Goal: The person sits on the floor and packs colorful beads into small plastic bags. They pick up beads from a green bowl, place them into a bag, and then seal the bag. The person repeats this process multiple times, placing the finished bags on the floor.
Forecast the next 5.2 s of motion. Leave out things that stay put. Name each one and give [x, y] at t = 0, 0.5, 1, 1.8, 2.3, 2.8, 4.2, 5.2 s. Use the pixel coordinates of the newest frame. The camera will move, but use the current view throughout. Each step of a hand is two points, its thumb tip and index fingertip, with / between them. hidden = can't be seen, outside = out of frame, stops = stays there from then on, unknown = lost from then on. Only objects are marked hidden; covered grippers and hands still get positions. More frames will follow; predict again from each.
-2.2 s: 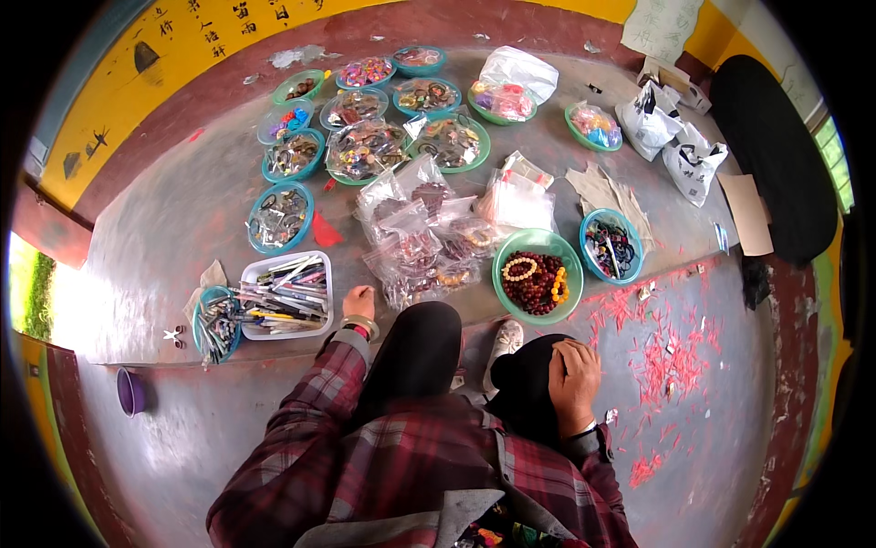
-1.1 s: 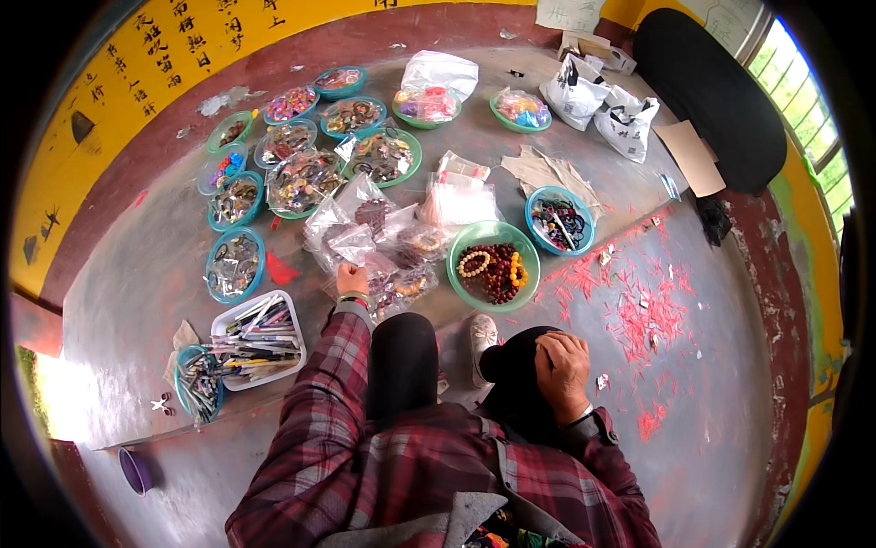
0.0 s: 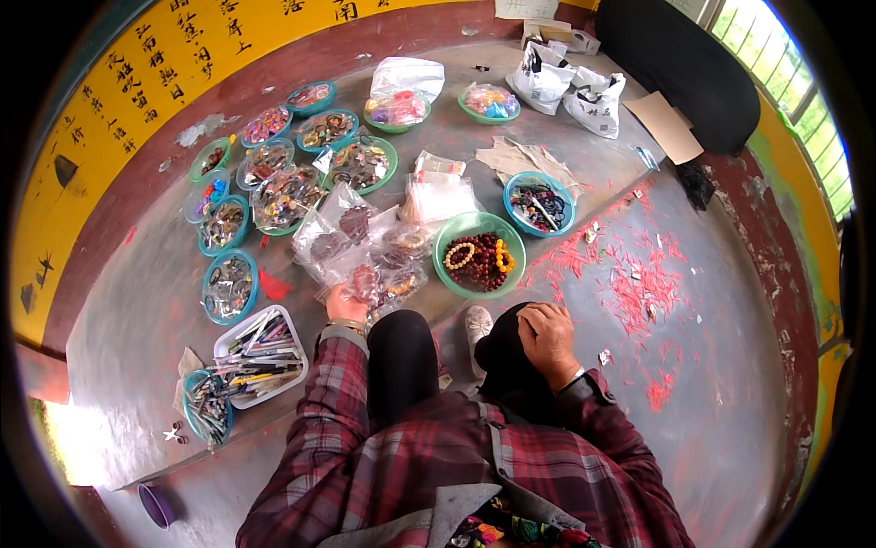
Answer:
small clear plastic bag: [352, 278] [421, 275] [469, 247] [477, 225] [482, 206] [442, 267] [435, 299] [487, 247]
left hand: [344, 281]/[357, 273] [417, 289]/[438, 282] [447, 229]/[469, 229] [427, 354]/[424, 347] [424, 345]/[423, 340] [353, 309]/[352, 311] [335, 253]/[333, 243] [414, 341]/[416, 331]
right hand: [525, 319]/[524, 315] [441, 326]/[435, 288] [474, 244]/[474, 232] [492, 214]/[490, 211] [500, 204]/[497, 198] [480, 239]/[467, 233] [438, 250]/[444, 274] [491, 221]/[495, 216]

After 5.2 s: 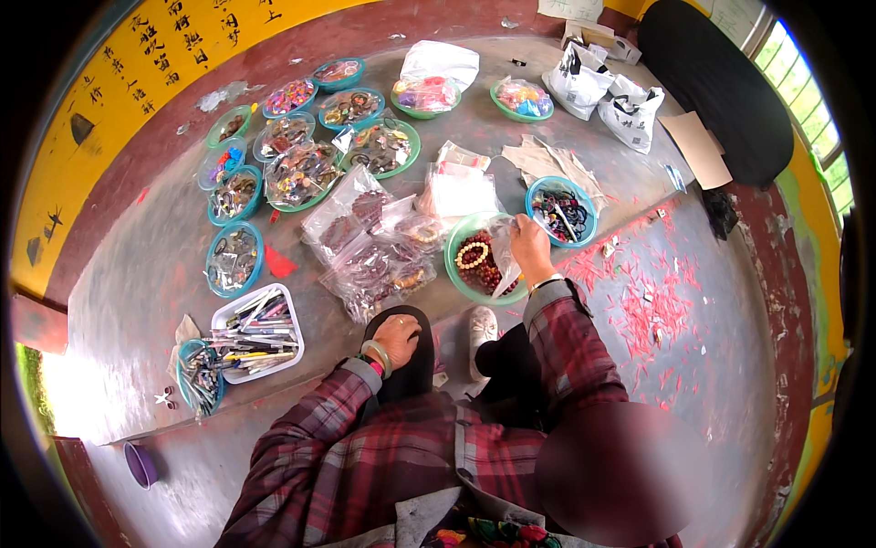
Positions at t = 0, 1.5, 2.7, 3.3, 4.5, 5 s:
small clear plastic bag: [504, 252] [423, 324] [422, 335] [421, 320] [439, 326] [431, 309]
left hand: [415, 338]/[419, 328] [418, 296]/[427, 297] [408, 313]/[412, 310] [393, 312]/[401, 306] [396, 335]/[399, 335] [347, 281]/[347, 292]
right hand: [511, 226]/[516, 221] [452, 291]/[453, 293] [442, 309]/[443, 315] [454, 290]/[449, 285] [478, 295]/[477, 294] [468, 282]/[466, 285]

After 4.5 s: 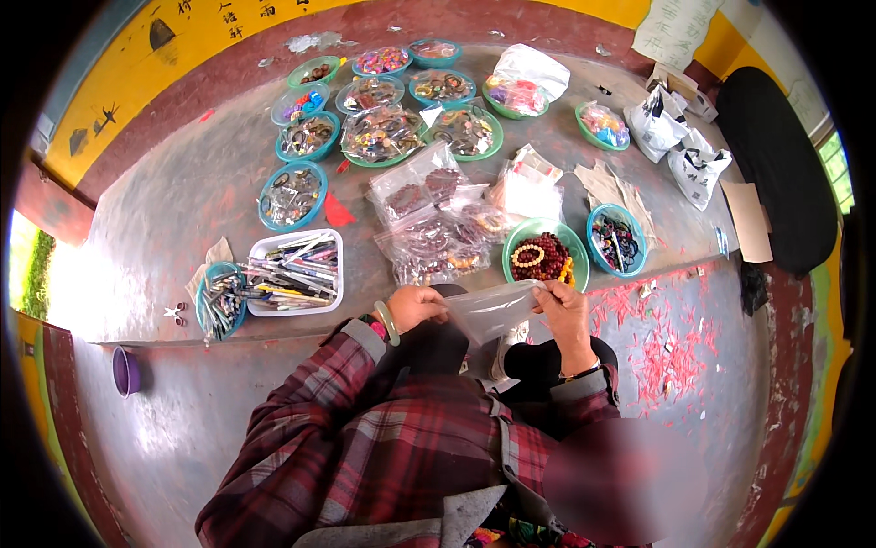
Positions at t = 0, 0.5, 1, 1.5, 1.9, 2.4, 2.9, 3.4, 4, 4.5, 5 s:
small clear plastic bag: [490, 311] [488, 292] [487, 295] [489, 298] [487, 303] [485, 304] [486, 308] [487, 323] [497, 332] [493, 330] [489, 327]
small clear plastic bag: hidden hidden [403, 235] [400, 234] [384, 230] [388, 239] [381, 232] [508, 231] [530, 250] [551, 244] [552, 242]
left hand: [444, 309]/[446, 310] [400, 248]/[396, 259] [413, 233]/[410, 236] [388, 242]/[387, 243] [374, 245]/[380, 235] [376, 242]/[386, 245] [381, 236]/[382, 232] [495, 224]/[498, 218] [521, 252]/[519, 238] [542, 236]/[545, 231] [555, 230]/[557, 225]
right hand: [536, 290]/[535, 290] [530, 276]/[526, 279] [523, 279]/[522, 285] [519, 280]/[518, 286] [517, 285]/[517, 291] [514, 287]/[515, 293] [509, 293]/[511, 299] [494, 318]/[496, 318] [496, 316]/[492, 314] [493, 315]/[487, 308] [493, 316]/[493, 314]

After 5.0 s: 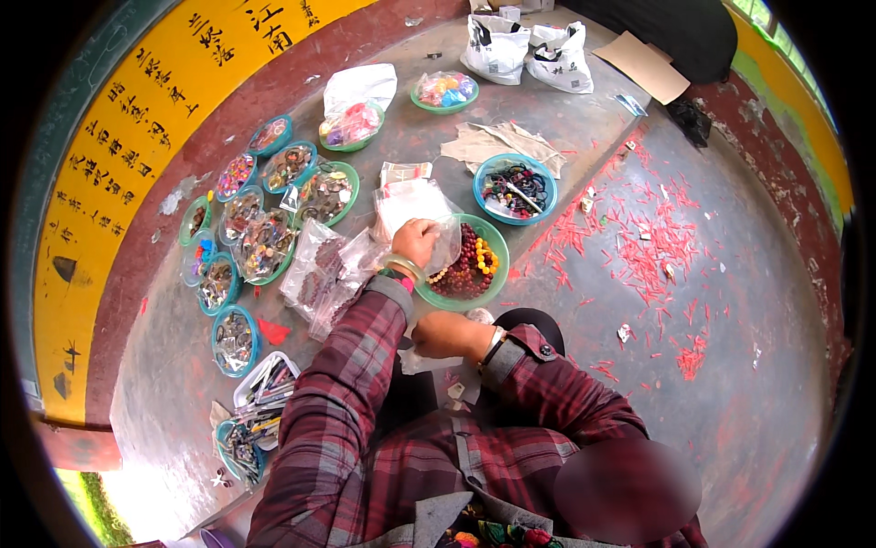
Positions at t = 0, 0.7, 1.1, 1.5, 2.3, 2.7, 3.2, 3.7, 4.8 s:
small clear plastic bag: [426, 362] [432, 353] hidden hidden hidden [384, 366] hidden hidden hidden
small clear plastic bag: [441, 244] [438, 256] [401, 308] [387, 351] [364, 349] [350, 347] [380, 359] [380, 375] [324, 440]
left hand: [435, 233]/[435, 225] [427, 234]/[427, 224] [404, 279]/[404, 256] [395, 316]/[395, 287] [356, 316]/[357, 313] [361, 313]/[353, 315] [394, 326]/[394, 322] [401, 338]/[404, 324] [350, 397]/[353, 383]
right hand: [422, 351]/[424, 347] [421, 333]/[425, 331] [424, 307]/[420, 303] [419, 317]/[415, 314] [425, 313]/[418, 308] [413, 351]/[399, 348] [411, 337]/[403, 331] [415, 330]/[407, 321] [400, 368]/[401, 365]

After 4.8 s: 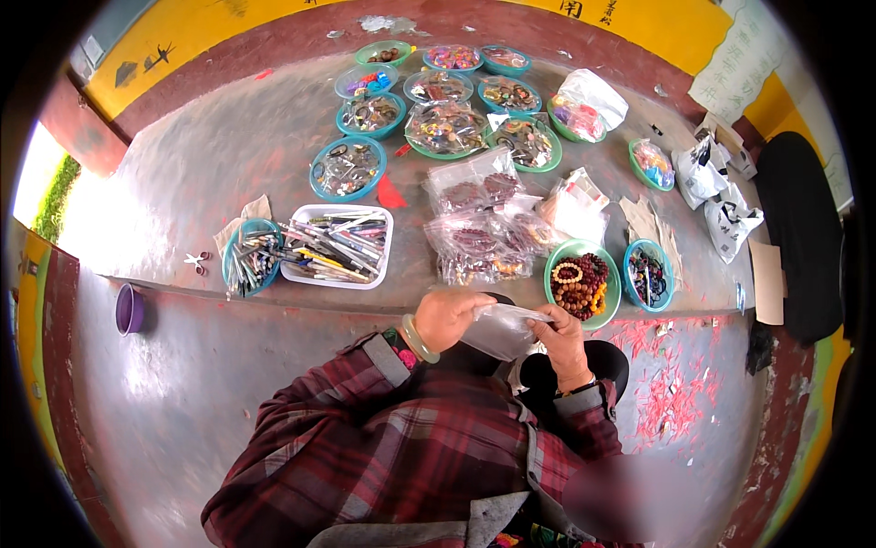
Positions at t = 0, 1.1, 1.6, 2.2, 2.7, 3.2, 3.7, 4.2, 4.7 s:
small clear plastic bag: hidden [510, 353] [503, 360] [506, 371] [507, 376] hidden hidden hidden hidden
small clear plastic bag: [501, 330] [421, 269] [417, 254] [414, 250] [444, 275] stops
small clear bracelet bag: hidden hidden hidden [470, 237] [470, 237] [455, 229] [489, 220] [585, 258] [597, 289]
left hand: [474, 308]/[490, 300] [409, 267]/[409, 264] [402, 253]/[396, 243] [416, 289]/[414, 266] [443, 272]/[439, 255] [471, 253]/[469, 242] [489, 219]/[488, 212] [583, 251]/[584, 243] [604, 269]/[600, 268]
right hand: [529, 322]/[530, 320] [510, 327]/[509, 326] [500, 339]/[502, 338] [496, 344]/[497, 344] [495, 346]/[496, 344] [492, 349]/[495, 349] [489, 347]/[494, 348] [484, 347]/[491, 346] [471, 338]/[469, 340]

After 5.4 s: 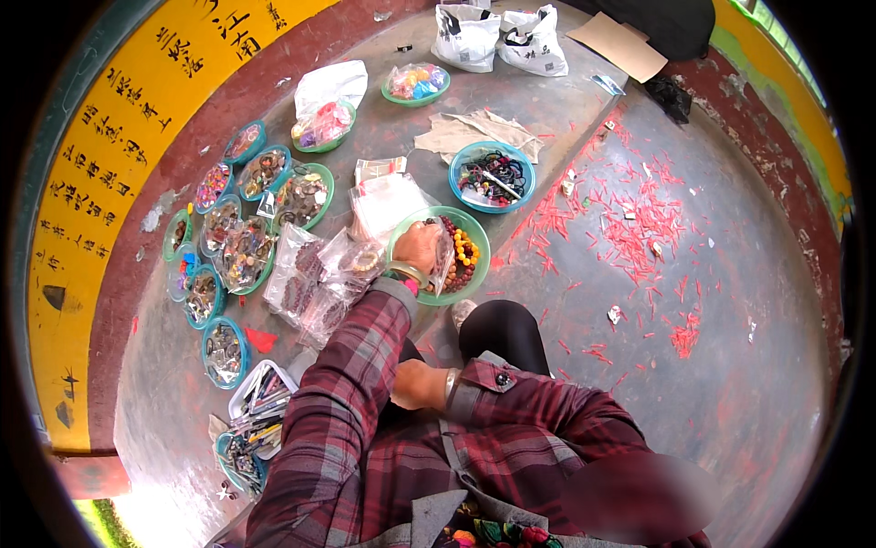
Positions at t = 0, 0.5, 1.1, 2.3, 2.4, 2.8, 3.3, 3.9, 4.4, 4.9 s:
small clear bracelet bag: [438, 258] [430, 248] [356, 274] [422, 391] [425, 392] [412, 358] [412, 364] [405, 369] [406, 373] hidden
clear bag with dark bead bracelet: hidden hidden hidden [320, 329] [320, 329] [320, 329] [329, 296] [338, 268] [371, 246] [446, 247]
left hand: [438, 235]/[436, 229] [431, 215]/[429, 213] [393, 303]/[401, 291] [423, 370]/[422, 363] [425, 370]/[425, 363] [376, 338]/[380, 339] [368, 263]/[359, 257] [339, 257]/[335, 253] [354, 243]/[356, 232] [433, 243]/[438, 239]
right hand: [395, 394]/[397, 394] [394, 398]/[402, 393] [413, 302]/[410, 270] [435, 368]/[426, 352] [437, 369]/[433, 360] [430, 345]/[432, 344] [428, 360]/[431, 360] [423, 367]/[427, 365] stops

